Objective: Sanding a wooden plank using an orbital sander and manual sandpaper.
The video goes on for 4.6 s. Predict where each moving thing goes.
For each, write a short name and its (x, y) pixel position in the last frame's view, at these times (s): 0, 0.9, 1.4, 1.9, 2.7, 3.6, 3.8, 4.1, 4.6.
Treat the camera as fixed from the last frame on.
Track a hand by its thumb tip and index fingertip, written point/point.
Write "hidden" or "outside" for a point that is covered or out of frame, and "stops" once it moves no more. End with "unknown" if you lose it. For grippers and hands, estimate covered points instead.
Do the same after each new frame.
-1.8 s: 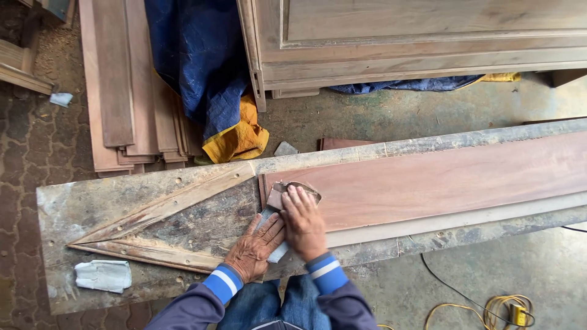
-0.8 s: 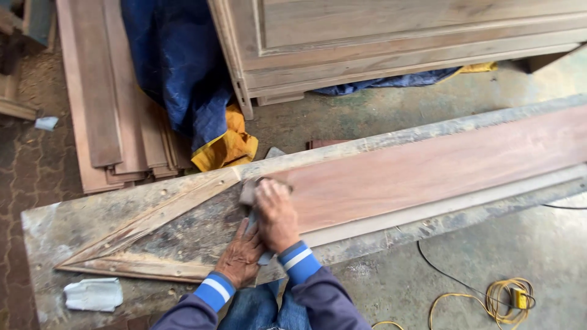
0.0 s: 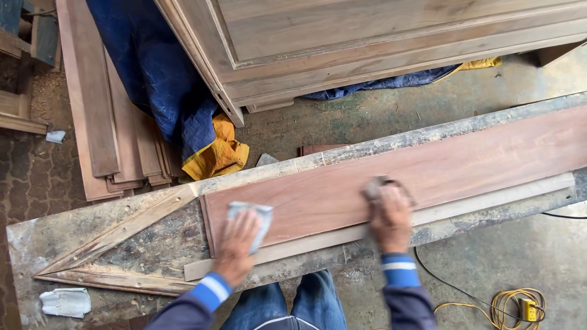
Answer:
brown hand sanding block: (385, 191) (237, 199) (195, 219) (211, 215) (184, 216) (246, 212) (181, 226) (234, 205) (343, 188)
folded pale blue sandpaper sheet: (249, 224) (215, 251) (225, 266) (224, 259) (226, 272) (219, 255) (231, 258) (216, 255) (213, 241)
left hand: (252, 242)/(258, 216) (218, 272)/(219, 242) (226, 275)/(233, 252) (226, 284)/(234, 256) (225, 278)/(230, 251) (220, 279)/(223, 249) (223, 280)/(229, 251) (216, 276)/(221, 247) (229, 261)/(225, 233)
right hand: (373, 200)/(381, 188) (242, 215)/(232, 197) (210, 234)/(189, 217) (211, 236)/(202, 216) (184, 233)/(174, 215) (242, 231)/(240, 213) (182, 243)/(172, 225) (229, 220)/(226, 204) (340, 200)/(343, 187)

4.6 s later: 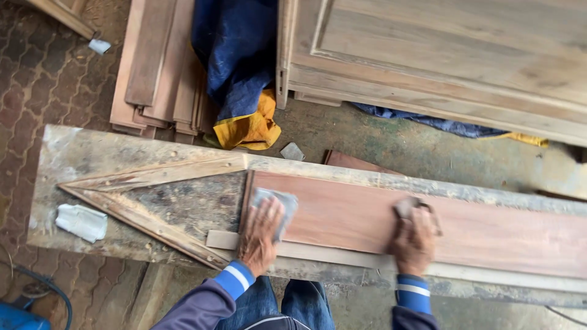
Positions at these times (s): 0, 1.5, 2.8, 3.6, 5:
brown hand sanding block: (415, 211) (436, 211) (266, 161) (335, 166) (371, 217)
folded pale blue sandpaper sheet: (273, 212) (273, 199) (239, 137) (224, 143) (260, 178)
left hand: (281, 236)/(288, 209) (283, 214)/(282, 190) (237, 148)/(247, 143) (221, 154)/(232, 140) (254, 197)/(269, 173)
right hand: (407, 221)/(415, 210) (422, 221)/(435, 207) (260, 175)/(263, 156) (320, 169)/(329, 160) (355, 215)/(367, 211)

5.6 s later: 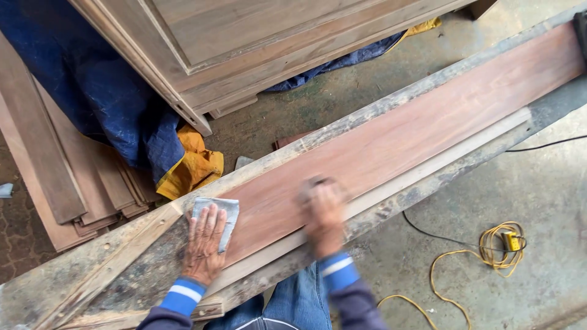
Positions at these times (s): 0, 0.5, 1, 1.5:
brown hand sanding block: (319, 190) (428, 150) (471, 134) (416, 152)
folded pale blue sandpaper sheet: (216, 221) (255, 199) (264, 206) (273, 208)
left hand: (227, 239)/(223, 211) (272, 212)/(263, 188) (278, 220)/(272, 196) (284, 223)/(280, 198)
right hand: (309, 201)/(314, 187) (417, 161)/(423, 151) (463, 140)/(469, 133) (412, 168)/(413, 153)

